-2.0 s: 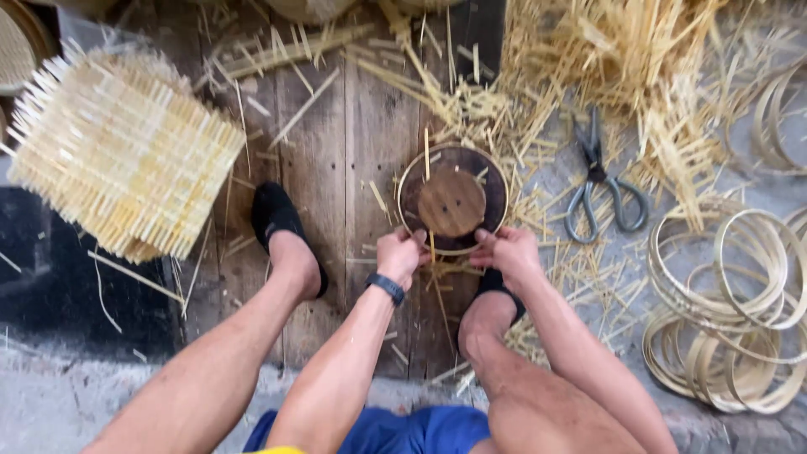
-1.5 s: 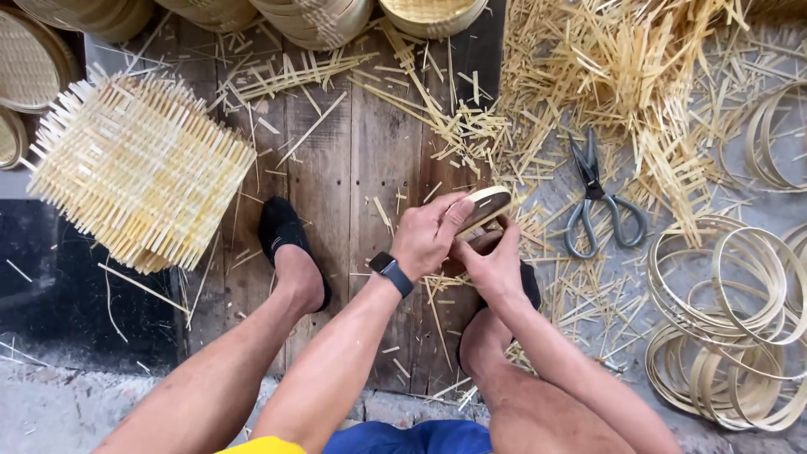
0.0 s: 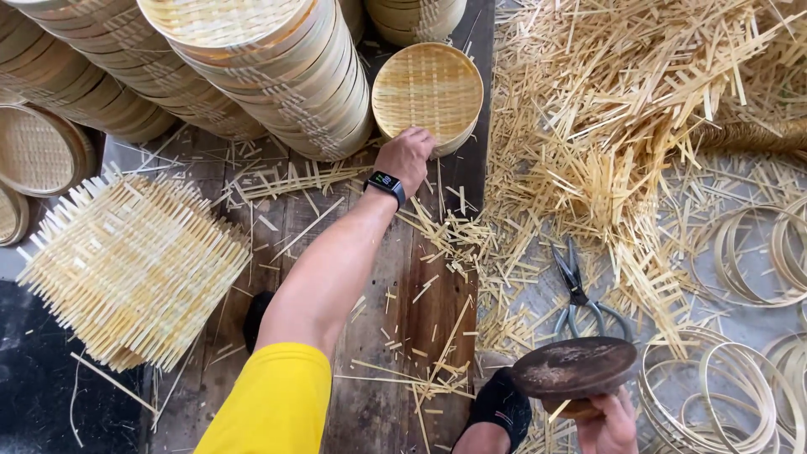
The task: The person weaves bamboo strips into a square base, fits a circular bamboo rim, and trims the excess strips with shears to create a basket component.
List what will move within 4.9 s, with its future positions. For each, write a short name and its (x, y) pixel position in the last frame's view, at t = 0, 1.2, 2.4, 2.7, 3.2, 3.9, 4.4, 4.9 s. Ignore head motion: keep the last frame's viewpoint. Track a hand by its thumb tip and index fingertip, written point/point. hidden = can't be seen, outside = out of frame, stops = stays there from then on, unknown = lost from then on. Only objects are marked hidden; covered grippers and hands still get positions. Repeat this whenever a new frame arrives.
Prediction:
round dark wooden mold: (575, 370) (547, 378) (543, 371) (499, 345) (448, 321) hidden hidden hidden
round woven bamboo tray: (427, 93) (428, 92) (432, 92) (424, 121) stops
square woven bamboo mat: (135, 269) (135, 269) (135, 269) (135, 269) (135, 269) (406, 346) (428, 331) (415, 358)
thin bamboo rim hoop: (749, 401) (749, 401) (749, 401) (749, 401) (749, 401) (749, 401) (749, 401) (785, 404)
left hand: (422, 142)/(432, 138) (423, 143)/(431, 141) (426, 147)/(437, 140) (446, 275)/(430, 298) (293, 276)/(269, 234) (391, 400)/(418, 370) (381, 311)/(380, 301) (334, 276)/(315, 260)
right hand: (597, 397)/(596, 364) (573, 403)/(573, 373) (570, 393)/(570, 360) (541, 361)/(515, 344) (488, 333)/(481, 320) (491, 324)/(484, 320) (479, 336)/(487, 321) (757, 429)/(754, 422)

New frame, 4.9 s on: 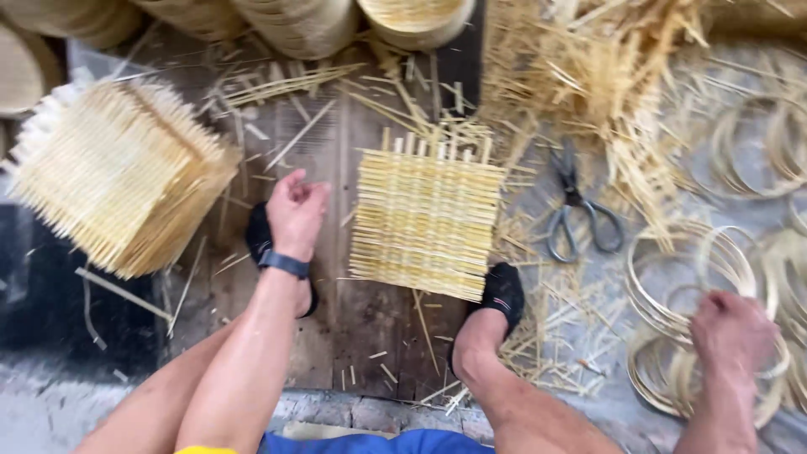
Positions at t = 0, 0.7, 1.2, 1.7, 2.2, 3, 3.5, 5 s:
square woven bamboo mat: (425, 221) (425, 221) (425, 221) (425, 221) (425, 221) (425, 221) (425, 221) (397, 211)
thin bamboo rim hoop: (738, 284) (451, 281) (459, 250) (447, 234) (443, 211) (432, 213) (433, 214) (424, 237)
left hand: (323, 185)/(303, 170) (456, 161)/(437, 217) (402, 176)/(431, 203) (397, 168)/(392, 194) (359, 160)/(377, 155) (383, 199)/(377, 193) (385, 201)/(379, 198) (437, 178)/(437, 173)
right hand: (711, 308)/(709, 303) (457, 224)/(462, 213) (486, 201)/(498, 169) (526, 198)/(506, 232) (514, 206)/(509, 198) (487, 207)/(494, 200) (486, 208)/(495, 201) (435, 215)/(436, 179)

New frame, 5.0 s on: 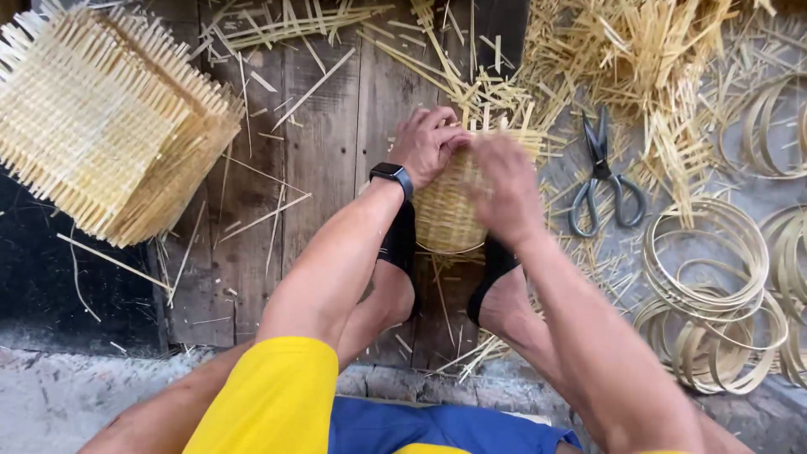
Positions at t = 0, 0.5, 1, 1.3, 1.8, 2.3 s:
round dark wooden mold: hidden hidden (459, 180) (448, 203) (460, 173) (445, 177)
square woven bamboo mat: (456, 189) (472, 200) (550, 269) (512, 236) (527, 177) (487, 175)
thin bamboo rim hoop: (454, 208) (458, 215) (473, 205) (451, 207) (464, 176) (447, 180)
large metal shears: (601, 174) (601, 174) (601, 174) (613, 177) (619, 201) (536, 200)
left hand: (467, 141)/(466, 135) (461, 152)/(450, 145) (458, 235)/(459, 223) (409, 266)/(443, 253) (470, 207)/(479, 147) (469, 209)/(445, 145)
right hand: (467, 184)/(472, 144) (502, 138)/(488, 137) (614, 230)/(622, 218) (584, 217)/(621, 197) (563, 236)/(577, 238) (502, 231)/(512, 242)

